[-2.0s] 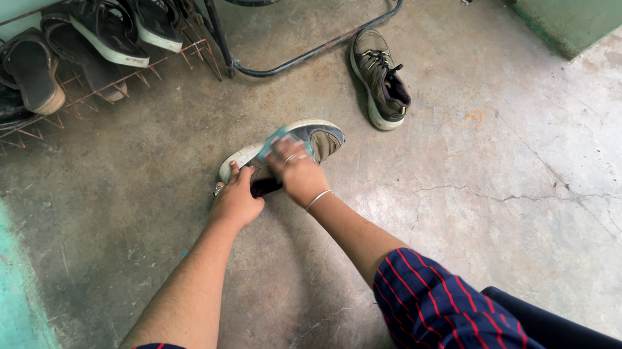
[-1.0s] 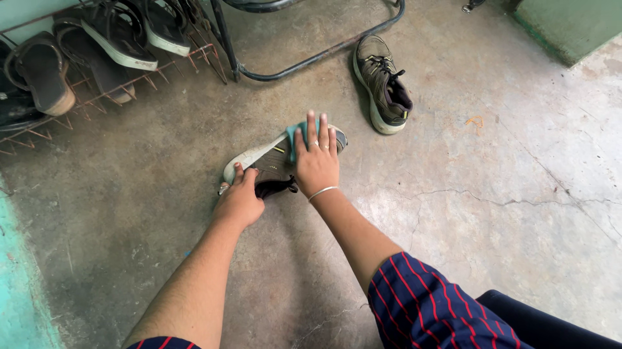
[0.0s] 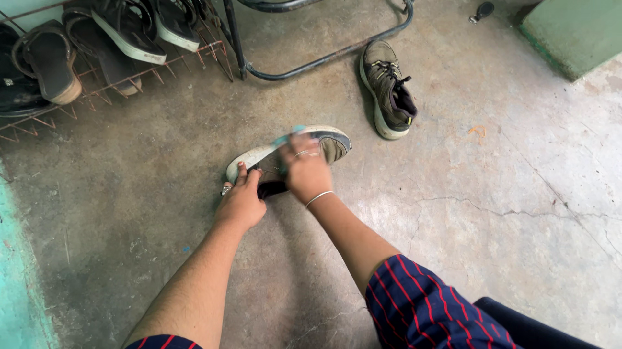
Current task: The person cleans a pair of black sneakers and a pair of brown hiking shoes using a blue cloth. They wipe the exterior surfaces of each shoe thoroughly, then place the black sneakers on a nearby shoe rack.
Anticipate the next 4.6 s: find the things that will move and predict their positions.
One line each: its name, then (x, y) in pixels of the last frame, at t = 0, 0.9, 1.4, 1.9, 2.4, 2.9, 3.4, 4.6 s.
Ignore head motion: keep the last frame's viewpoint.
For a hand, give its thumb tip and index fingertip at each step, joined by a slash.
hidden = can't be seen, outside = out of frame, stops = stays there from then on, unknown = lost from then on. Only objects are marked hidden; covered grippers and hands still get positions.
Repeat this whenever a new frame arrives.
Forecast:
brown hiking shoe: (285, 162) (287, 161) (285, 157) (285, 131) (289, 126) (286, 134) stops
blue cloth: (293, 137) (308, 138) (316, 135) (307, 110) (283, 118) (273, 127) (279, 117) (268, 113)
left hand: (256, 201)/(259, 172) (256, 201)/(258, 171) (258, 192)/(254, 161) (259, 166)/(233, 132) (263, 157)/(243, 133) (262, 154)/(242, 131) (261, 152)/(238, 132) (257, 98)/(260, 103)
right hand: (290, 165)/(282, 142) (313, 157)/(302, 134) (317, 158)/(305, 130) (314, 126)/(296, 111) (278, 126)/(258, 124) (285, 129)/(266, 126) (282, 128)/(269, 122) (275, 92)/(283, 90)

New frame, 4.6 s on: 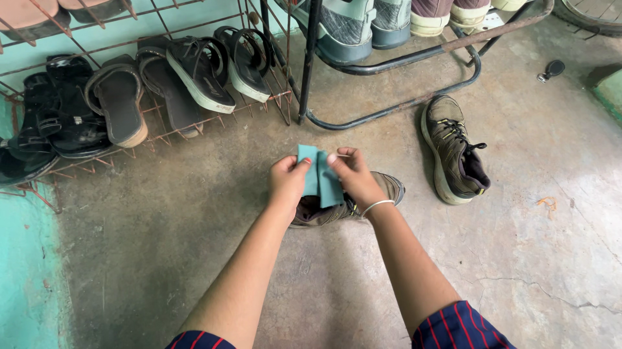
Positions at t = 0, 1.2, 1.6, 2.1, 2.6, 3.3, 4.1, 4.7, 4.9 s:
blue cloth: (319, 174) (319, 172) (321, 170) (320, 164) (324, 159) (359, 148) (300, 192) (331, 174) (378, 167)
left hand: (309, 159)/(311, 162) (312, 177)/(307, 165) (314, 178)/(309, 163) (324, 182)/(323, 160) (333, 179)/(328, 165) (292, 165)/(281, 165) (299, 233)/(281, 203) (308, 236)/(280, 196) (308, 226)/(281, 193)
right hand: (330, 157)/(336, 152) (326, 162)/(316, 165) (330, 161)/(318, 163) (334, 162)/(321, 161) (334, 157)/(326, 160) (360, 154)/(359, 146) (317, 198)/(294, 185) (344, 182)/(324, 165) (382, 177)/(373, 159)

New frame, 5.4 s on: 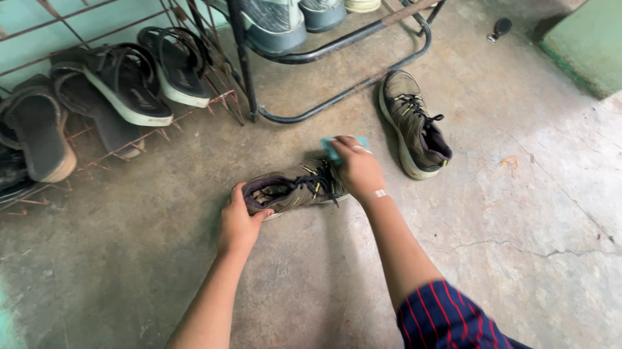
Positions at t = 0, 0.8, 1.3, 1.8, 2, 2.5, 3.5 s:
brown hiking shoe: (301, 187) (297, 181) (298, 182) (300, 176) (297, 166) (294, 159) (291, 155)
blue cloth: (340, 147) (341, 154) (347, 154) (354, 170) (360, 155) (304, 156) (298, 152)
left hand: (271, 210)/(245, 182) (273, 209)/(242, 183) (273, 209)/(241, 183) (274, 201)/(244, 180) (272, 192)/(241, 181) (268, 182)/(244, 171) (266, 175)/(246, 165)
right hand: (346, 163)/(333, 144) (346, 172)/(331, 152) (351, 174)/(338, 149) (360, 190)/(344, 170) (369, 178)/(359, 151) (307, 186)/(286, 164) (313, 172)/(295, 154)

